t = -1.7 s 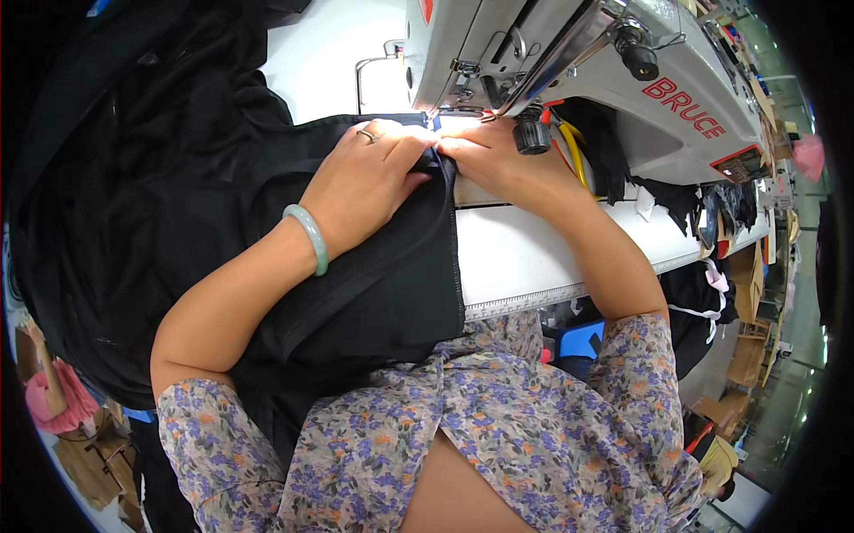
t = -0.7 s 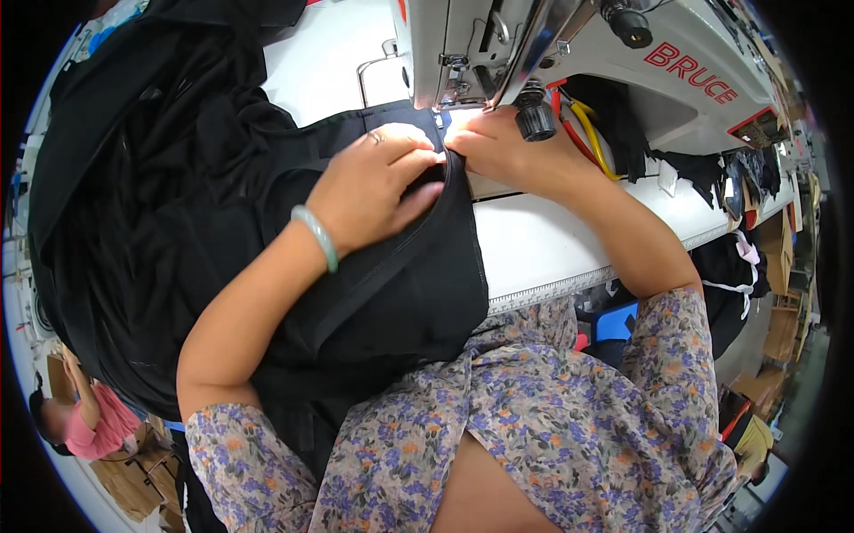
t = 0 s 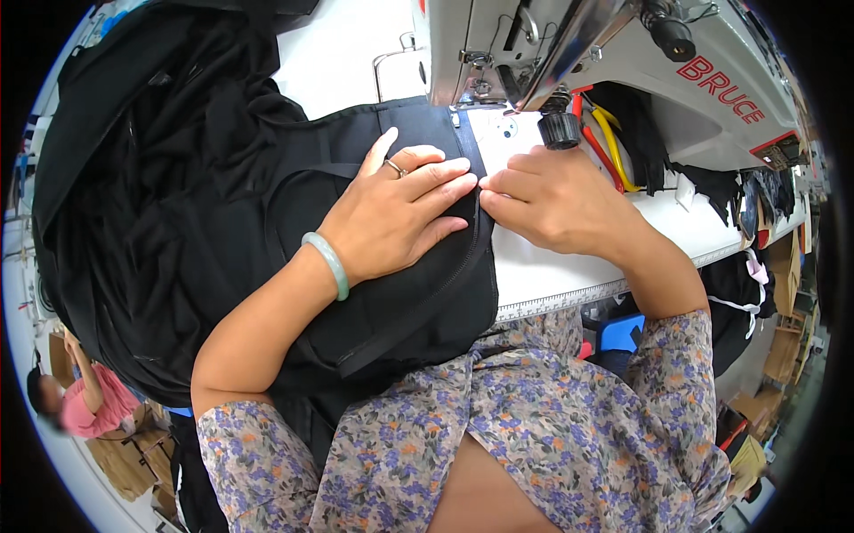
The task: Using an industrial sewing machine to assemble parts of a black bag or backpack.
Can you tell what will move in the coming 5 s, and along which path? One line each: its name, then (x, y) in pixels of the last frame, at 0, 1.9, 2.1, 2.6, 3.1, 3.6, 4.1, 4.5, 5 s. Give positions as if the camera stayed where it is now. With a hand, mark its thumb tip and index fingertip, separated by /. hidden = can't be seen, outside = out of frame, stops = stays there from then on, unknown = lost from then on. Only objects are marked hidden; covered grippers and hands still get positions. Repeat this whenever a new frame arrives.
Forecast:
black fabric piece: (307, 213) (312, 211) (305, 199) (307, 197) (344, 250) (303, 202) (310, 183) (309, 177) (347, 249)
long black zipper: (478, 233) (482, 259) (477, 250) (473, 218) (477, 165) (483, 203) (473, 221) (476, 214) (420, 155)
left hand: (454, 225)/(468, 181) (446, 240)/(463, 205) (442, 213)/(462, 189) (441, 241)/(456, 193) (439, 171)/(445, 151) (425, 269)/(452, 229) (449, 248)/(462, 223) (446, 247)/(462, 189) (429, 170)/(426, 145)
right hand: (508, 213)/(500, 199) (508, 245)/(497, 226) (500, 228)/(491, 212) (485, 190)/(476, 178) (507, 135)/(501, 114) (499, 174)/(503, 161) (509, 216)/(498, 201) (508, 218)/(497, 203) (469, 165)/(474, 148)

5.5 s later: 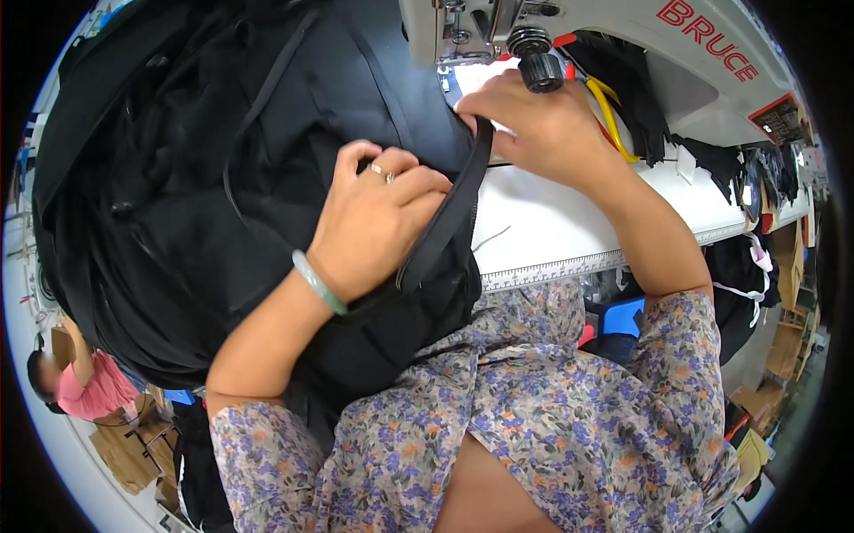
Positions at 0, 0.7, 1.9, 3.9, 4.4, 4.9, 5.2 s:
black fabric piece: (294, 173) (276, 168) (340, 220) (198, 226) (297, 285) (288, 265) (228, 148)
long black zipper: (474, 160) (467, 175) (452, 143) hidden (365, 127) (336, 122) (415, 241)
left hand: (424, 216)/(434, 201) (418, 209)/(438, 183) (433, 130)/(442, 117) unknown
right hand: (488, 126)/(471, 109) (493, 171)/(478, 160) (486, 133)/(470, 116) (399, 322)/(417, 285) (383, 364)/(382, 354) (413, 317)/(412, 275) (434, 190)/(408, 162)

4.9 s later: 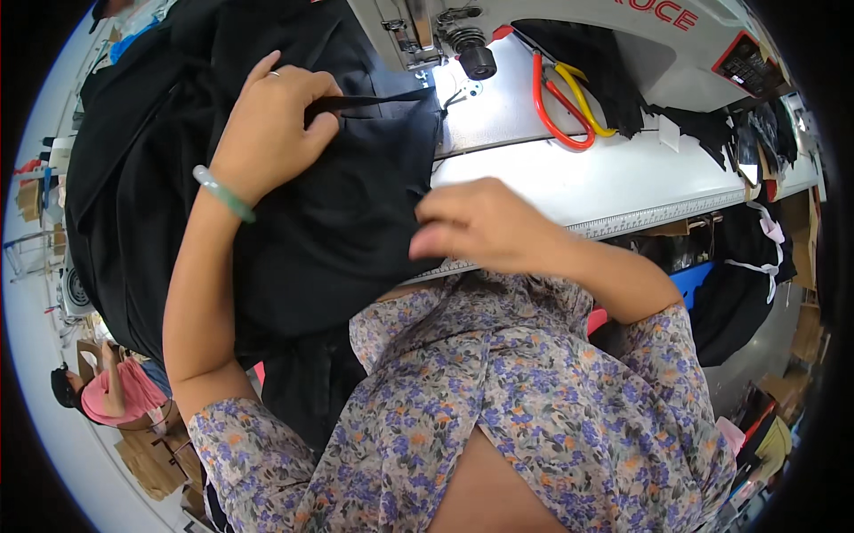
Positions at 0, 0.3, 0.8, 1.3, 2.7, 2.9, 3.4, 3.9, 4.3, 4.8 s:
black fabric piece: (327, 200) (295, 106) (276, 163) (252, 193) (254, 209) (258, 203) (251, 159) (264, 182) (262, 193) (257, 189)
long black zipper: (367, 100) (425, 180) (448, 162) (456, 211) (496, 208) (495, 206) (468, 169) (433, 265) (441, 288) (430, 214)
left hand: (324, 116)/(332, 101) (394, 226)/(375, 198) (418, 179)/(433, 152) (411, 176)/(417, 143) (419, 176)/(420, 140) (421, 180)/(420, 149) (404, 140)/(396, 134) (374, 306)/(353, 278) (411, 304)/(400, 288) (388, 273)/(388, 242)
right hand: (424, 247)/(424, 215) (441, 151)/(420, 127) (476, 204)/(455, 186) (488, 138)/(449, 127) (480, 163)/(454, 152) (477, 166)/(453, 155) (456, 135)/(439, 127) (451, 180)/(434, 173) (433, 201)/(423, 197) (451, 227)/(436, 212)

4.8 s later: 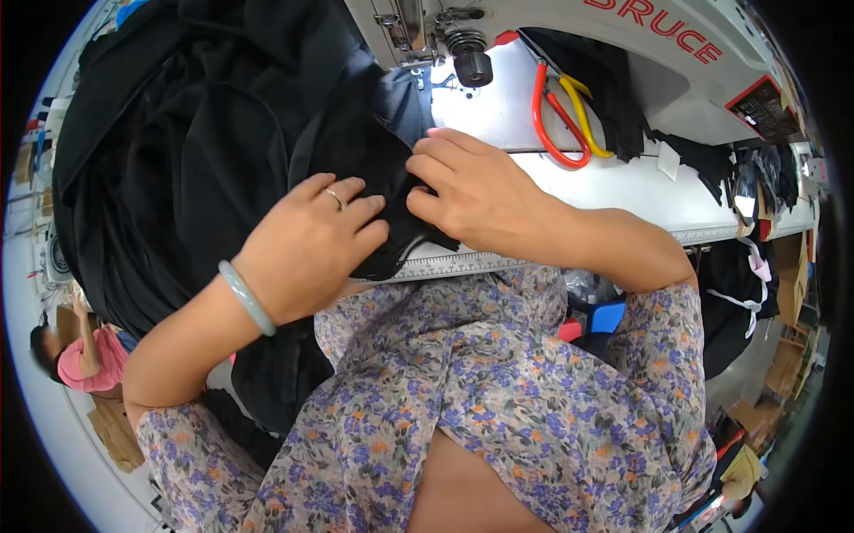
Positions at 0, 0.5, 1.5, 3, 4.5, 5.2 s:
black fabric piece: (254, 153) (300, 230) (315, 214) (252, 164) (248, 138) (251, 123)
long black zipper: (420, 200) (408, 215) (411, 157) (441, 174) (456, 159) (448, 156)
left hand: (371, 252)/(375, 221) (368, 113)/(364, 113) (328, 146)/(327, 143) (399, 167)/(419, 144) (400, 131)/(415, 124) (412, 124)/(419, 119)
right hand: (439, 215)/(427, 198) (447, 209)/(434, 194) (439, 208)/(426, 191) (467, 162)/(445, 147) (475, 142)/(452, 125) (480, 146)/(459, 136)

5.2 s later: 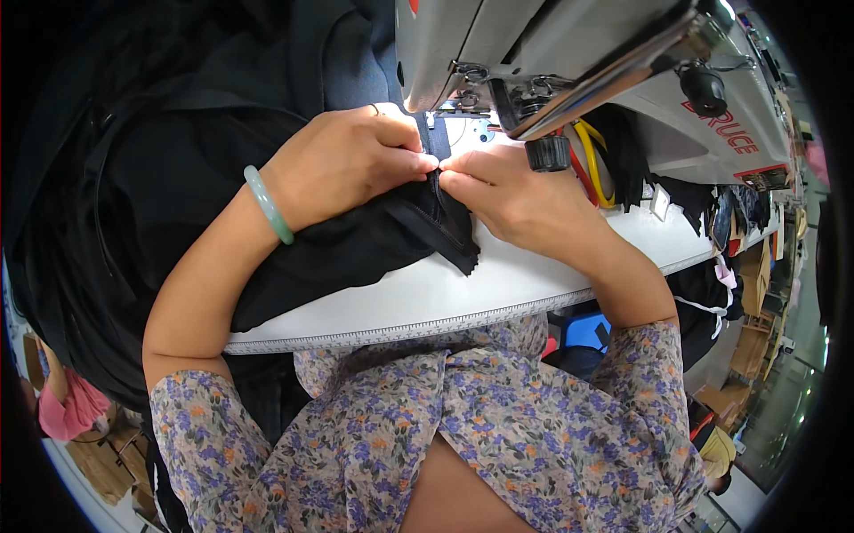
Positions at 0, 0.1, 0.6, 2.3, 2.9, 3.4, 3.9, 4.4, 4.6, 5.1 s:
black fabric piece: (220, 167) (222, 158) (219, 141) (91, 473) (225, 328) (226, 266) (164, 353) (297, 231) (297, 242) (290, 215)
long black zipper: (451, 207) (449, 187) (444, 163) hidden (280, 325) (157, 369) hidden (222, 65) (222, 81) (185, 113)
left hand: (414, 171)/(421, 165) (412, 158)/(419, 153) (407, 136)/(406, 124) (326, 222)/(182, 221) (51, 250)/(59, 218) (136, 323)/(125, 268) unknown
right hand: (482, 193)/(462, 182) (476, 176)/(464, 164) (452, 138)/(459, 135) unknown

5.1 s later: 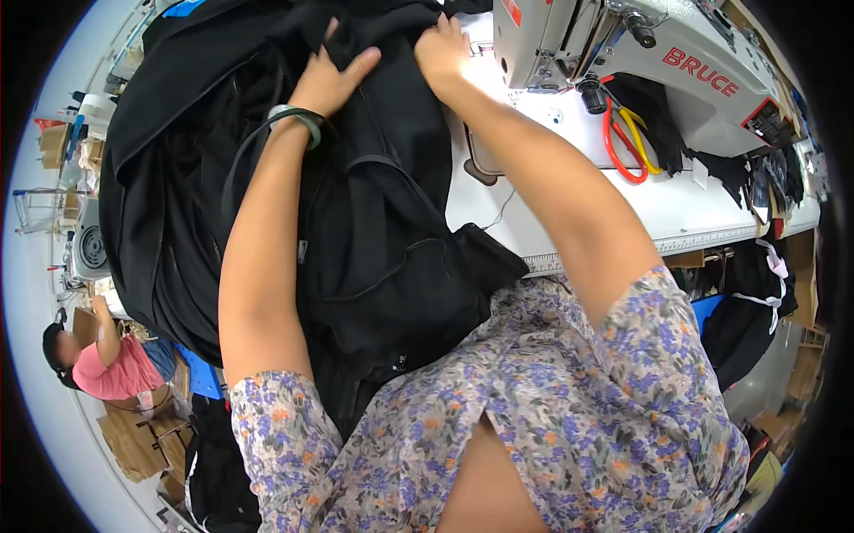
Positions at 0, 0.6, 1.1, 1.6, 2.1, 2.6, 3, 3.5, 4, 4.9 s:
black fabric piece: (380, 213) (423, 243) (419, 248) (448, 284) (448, 284) (448, 284) (448, 284) (448, 284) (417, 211) (437, 187)
long black zipper: (274, 123) (370, 57) (346, 84) (447, 220) (448, 117) (428, 149) (435, 183) (439, 203) (410, 226) (411, 234)
left hand: (378, 51)/(333, 20) (389, 63)/(399, 27) (410, 164)/(386, 155) (336, 160)/(359, 146) (428, 104)/(409, 77) (341, 65)/(363, 69) (364, 76)/(381, 79) (365, 73)/(366, 73) (423, 287)/(427, 300) (378, 140)/(397, 168)
right hand: (423, 39)/(435, 19) (487, 313)/(466, 299) (469, 135)/(436, 105) (554, 333)/(565, 315) (454, 117)/(432, 105) (470, 158)/(458, 154) (492, 290)/(488, 275) (483, 278)/(483, 271) (429, 241)/(438, 234) (446, 272)/(453, 263)

